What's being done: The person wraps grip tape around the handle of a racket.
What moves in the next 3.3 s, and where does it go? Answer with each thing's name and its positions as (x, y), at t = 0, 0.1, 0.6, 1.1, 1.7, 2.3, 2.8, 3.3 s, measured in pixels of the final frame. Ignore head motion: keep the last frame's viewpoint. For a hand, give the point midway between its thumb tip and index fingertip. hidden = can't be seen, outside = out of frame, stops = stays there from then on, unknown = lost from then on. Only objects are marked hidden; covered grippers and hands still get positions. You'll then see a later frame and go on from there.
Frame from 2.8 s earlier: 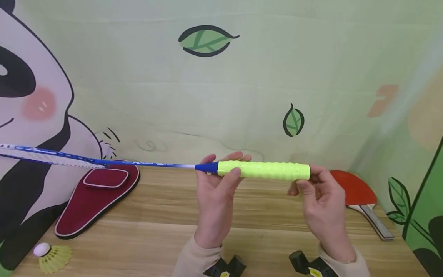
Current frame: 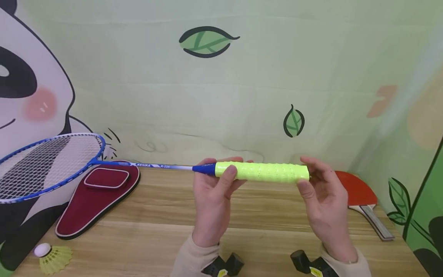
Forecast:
right hand: (290, 169) (290, 168) (287, 170) (288, 172) (286, 172) (286, 173) (284, 175) (282, 176)

